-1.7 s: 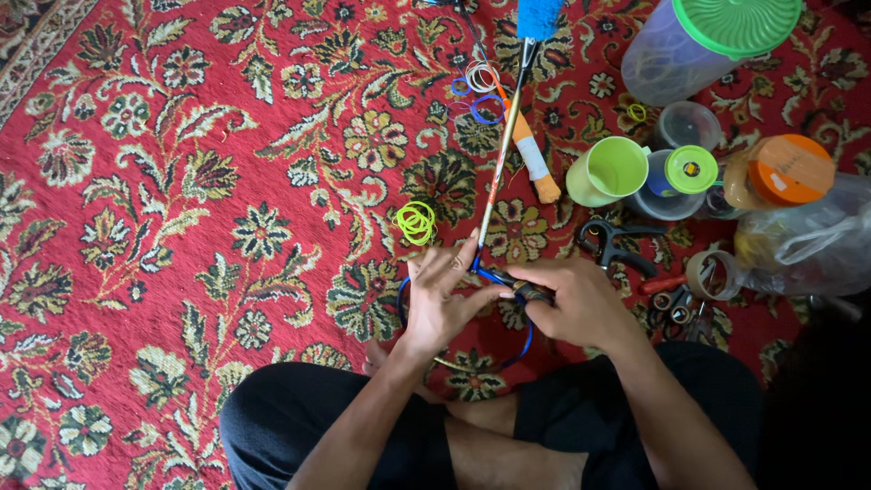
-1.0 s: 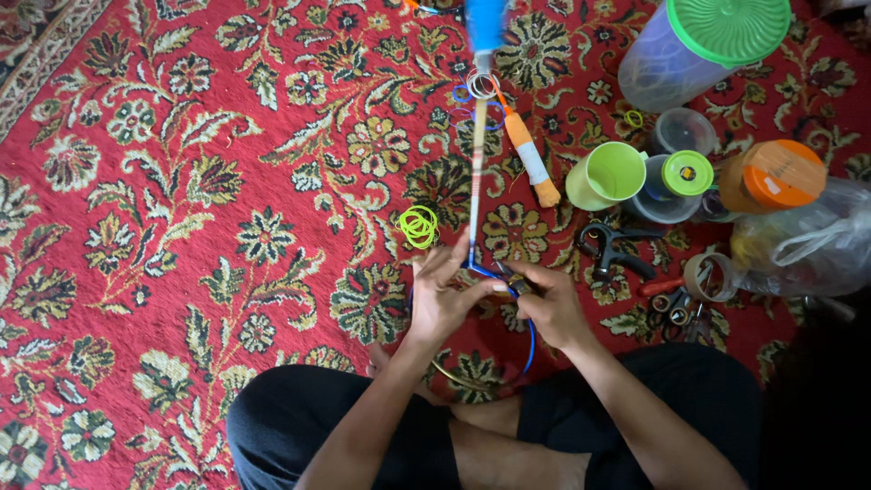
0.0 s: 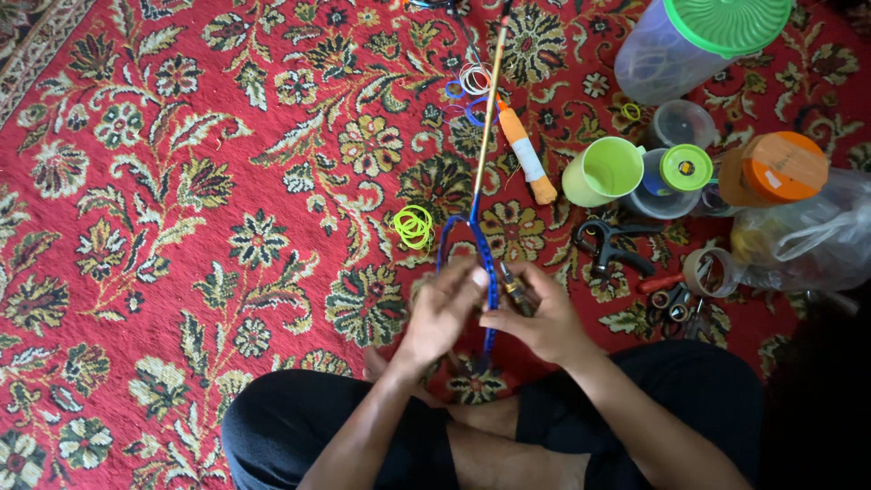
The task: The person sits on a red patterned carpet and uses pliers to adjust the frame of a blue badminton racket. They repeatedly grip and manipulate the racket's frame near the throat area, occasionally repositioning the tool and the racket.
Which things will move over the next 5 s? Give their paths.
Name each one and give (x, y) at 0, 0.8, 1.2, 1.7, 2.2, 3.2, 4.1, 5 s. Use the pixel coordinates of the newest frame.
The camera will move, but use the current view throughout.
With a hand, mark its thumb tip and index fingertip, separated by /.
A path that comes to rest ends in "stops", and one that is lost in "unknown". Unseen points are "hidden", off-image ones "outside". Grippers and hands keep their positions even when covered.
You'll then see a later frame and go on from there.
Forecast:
blue badminton racket: (476, 195) (521, 217) (527, 223) (541, 242) (543, 251) (538, 245) (520, 226) (536, 235)
black-handled pliers: (516, 291) (539, 293) (536, 296) (541, 307) (538, 305) (531, 302) (532, 299) (528, 309)
left hand: (490, 277)/(494, 260) (485, 302)/(500, 282) (490, 308)/(497, 278) (503, 318)/(511, 290) (504, 327)/(510, 297) (496, 320)/(506, 289) (483, 308)/(495, 283) (510, 309)/(508, 277)
right hand: (482, 323)/(493, 281) (544, 304)/(512, 264) (548, 307)/(516, 274) (560, 320)/(525, 287) (554, 317)/(522, 297) (551, 320)/(518, 283) (543, 320)/(506, 270) (541, 325)/(520, 284)

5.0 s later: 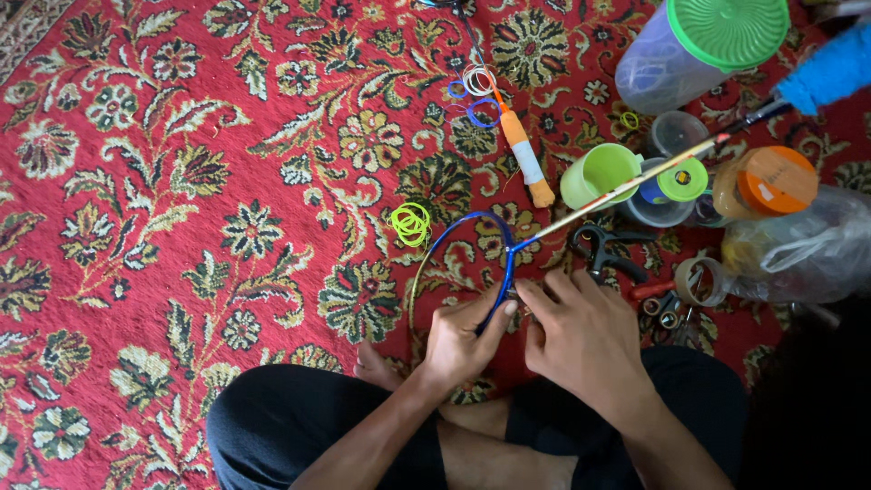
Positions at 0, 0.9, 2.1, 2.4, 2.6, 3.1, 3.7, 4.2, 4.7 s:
blue badminton racket: (539, 235) (530, 235) (474, 214) (427, 256) (407, 262) (414, 146) (530, 123) (518, 118) (518, 114)
black-handled pliers: (528, 309) (523, 307) (694, 317) (743, 337) (738, 352) (680, 203) (577, 183) (633, 176) (579, 197)
left hand: (510, 308)/(509, 276) (503, 309)/(508, 290) (444, 313)/(455, 284) (417, 372)/(427, 334) (408, 391)/(418, 340) (417, 257)/(427, 233) (510, 244)/(505, 222) (508, 232)/(506, 205) (493, 218)/(504, 203)
right hand: (540, 325)/(521, 283) (530, 322)/(510, 296) (708, 340)/(667, 283) (736, 364)/(714, 315) (744, 387)/(706, 337) (677, 234)/(673, 184) (560, 222)/(538, 161) (607, 195)/(615, 149) (571, 215)/(561, 167)

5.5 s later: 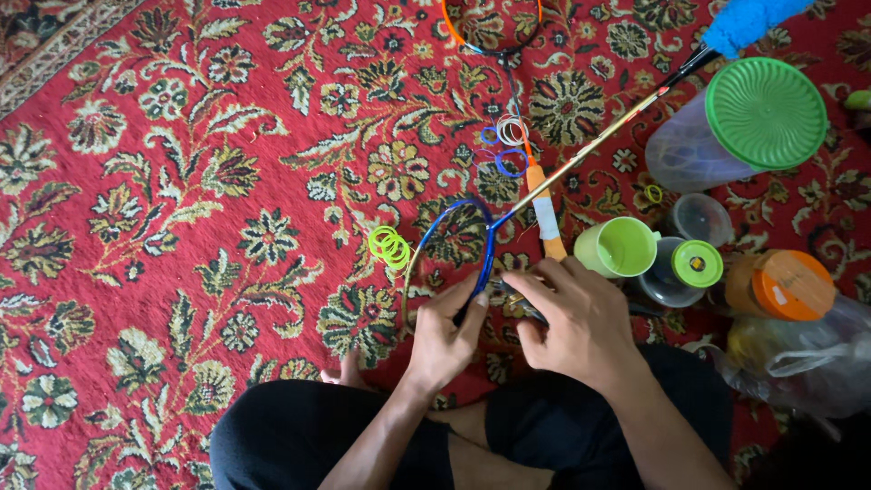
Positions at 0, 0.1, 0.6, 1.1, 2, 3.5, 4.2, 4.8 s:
blue badminton racket: (514, 210) (514, 209) (523, 221) (532, 227) (530, 229) (534, 230) (498, 191) (491, 173)
black-handled pliers: (524, 304) (520, 302) (517, 308) (513, 310) (516, 309) (521, 303) (511, 292) (538, 249)
left hand: (483, 292)/(496, 270) (483, 293)/(495, 272) (496, 298)/(501, 285) (502, 304)/(508, 283) (501, 306)/(505, 279) (500, 303)/(505, 281) (468, 276)/(481, 273) (466, 279)/(473, 250)
right hand: (533, 318)/(500, 274) (531, 315)/(498, 272) (532, 324)/(502, 279) (527, 320)/(511, 281) (531, 326)/(514, 285) (532, 314)/(503, 299) (525, 315)/(487, 296) (547, 275)/(525, 224)

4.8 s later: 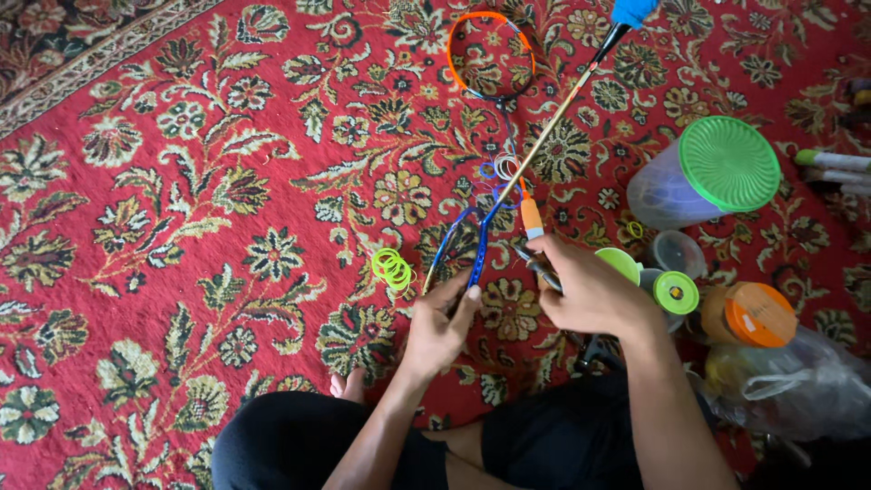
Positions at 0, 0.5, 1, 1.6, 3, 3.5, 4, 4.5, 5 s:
blue badminton racket: (501, 200) (511, 208) (518, 214) (533, 227) (527, 227) (521, 222) (522, 223) (514, 218) (514, 220)
black-handled pliers: (540, 269) (526, 300) (518, 305) (521, 308) (511, 311) (508, 311) (509, 310) (510, 306) (502, 308)
left hand: (476, 293)/(482, 268) (489, 294)/(497, 276) (498, 300)/(505, 277) (511, 305)/(515, 276) (504, 309)/(510, 287) (496, 305)/(503, 278) (494, 307)/(502, 284) (487, 304)/(495, 281) (487, 304)/(493, 282)
right hand: (548, 293)/(528, 247) (537, 322)/(515, 274) (535, 325)/(511, 279) (541, 326)/(526, 295) (529, 329)/(514, 291) (523, 327)/(506, 285) (525, 328)/(498, 294) (511, 318)/(485, 304) (520, 327)/(494, 288)

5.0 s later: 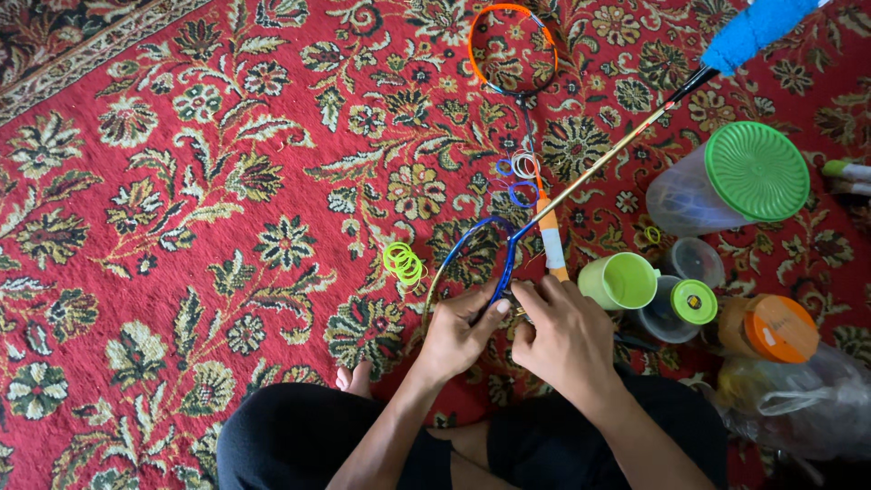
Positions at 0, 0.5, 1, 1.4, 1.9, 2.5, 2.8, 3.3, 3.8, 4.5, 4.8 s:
black-handled pliers: (519, 310) (519, 312) (528, 313) (523, 310) (545, 311) (536, 315) (537, 319) (534, 321) (532, 316) (528, 320) (532, 313)
left hand: (503, 305)/(510, 283) (505, 304)/(514, 280) (507, 311)/(516, 288) (503, 313)/(512, 287) (506, 307)/(509, 286) (514, 310)/(520, 286) (521, 312)/(528, 291) (523, 315)/(530, 290) (516, 312)/(517, 287) stops
right hand: (536, 330)/(511, 289) (536, 330)/(514, 292) (524, 324)/(506, 318) (536, 337)/(512, 329) (551, 335)/(532, 287) (548, 334)/(526, 290) (549, 346)/(533, 298) (549, 337)/(535, 298) (549, 331)/(527, 295) (551, 334)/(522, 302) (547, 325)/(519, 301)

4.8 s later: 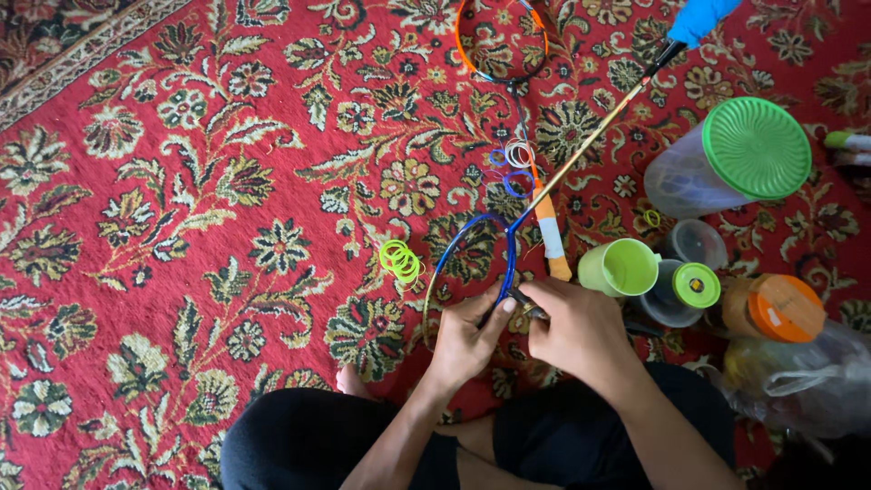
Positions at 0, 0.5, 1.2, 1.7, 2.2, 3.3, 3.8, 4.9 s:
blue badminton racket: (531, 210) (539, 211) (541, 213) (538, 212) (537, 203) (525, 199) (536, 207) (519, 195)
left hand: (511, 305)/(515, 284) (513, 308)/(520, 286) (508, 309)/(517, 292) (522, 325)/(517, 308) (513, 302)/(512, 276) (506, 302)/(507, 271) (521, 311)/(529, 281) (502, 293)/(499, 261)
right hand: (547, 318)/(517, 294) (543, 323)/(518, 291) (536, 320)/(500, 296) (544, 336)/(518, 315) (553, 333)/(531, 272) (547, 335)/(519, 284) (550, 341)/(537, 295) (550, 323)/(522, 276)

